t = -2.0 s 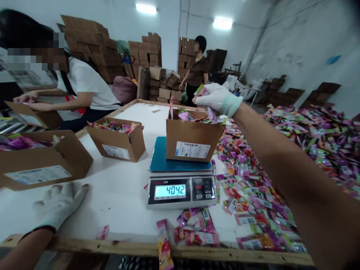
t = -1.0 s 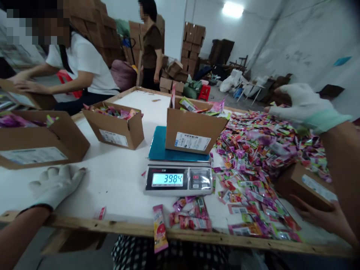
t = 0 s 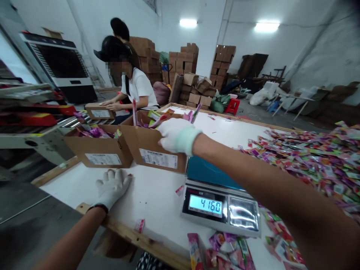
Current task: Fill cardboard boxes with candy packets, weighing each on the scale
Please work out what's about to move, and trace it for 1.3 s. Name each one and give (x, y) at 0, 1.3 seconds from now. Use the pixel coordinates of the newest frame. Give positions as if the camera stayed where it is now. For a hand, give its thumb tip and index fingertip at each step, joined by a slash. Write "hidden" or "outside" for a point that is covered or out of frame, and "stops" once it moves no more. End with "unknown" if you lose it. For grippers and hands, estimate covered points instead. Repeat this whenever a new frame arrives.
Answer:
open cardboard box of candy packets: (157, 145) (149, 148)
right hand: (160, 142)/(160, 137) (167, 136)/(156, 131)

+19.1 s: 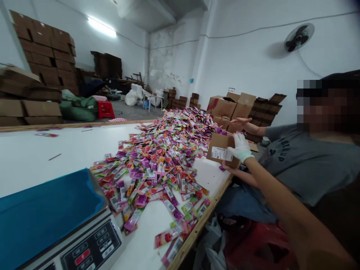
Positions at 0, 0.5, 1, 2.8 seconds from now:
open cardboard box of candy packets: (224, 150) (218, 167) (99, 158) (32, 213)
right hand: (227, 148)/(230, 136) (214, 161)/(212, 158) (84, 172)/(80, 161) unknown

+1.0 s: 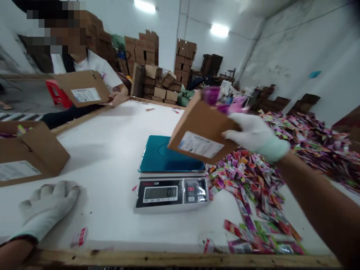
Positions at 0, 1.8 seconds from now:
open cardboard box of candy packets: (205, 131) (172, 145)

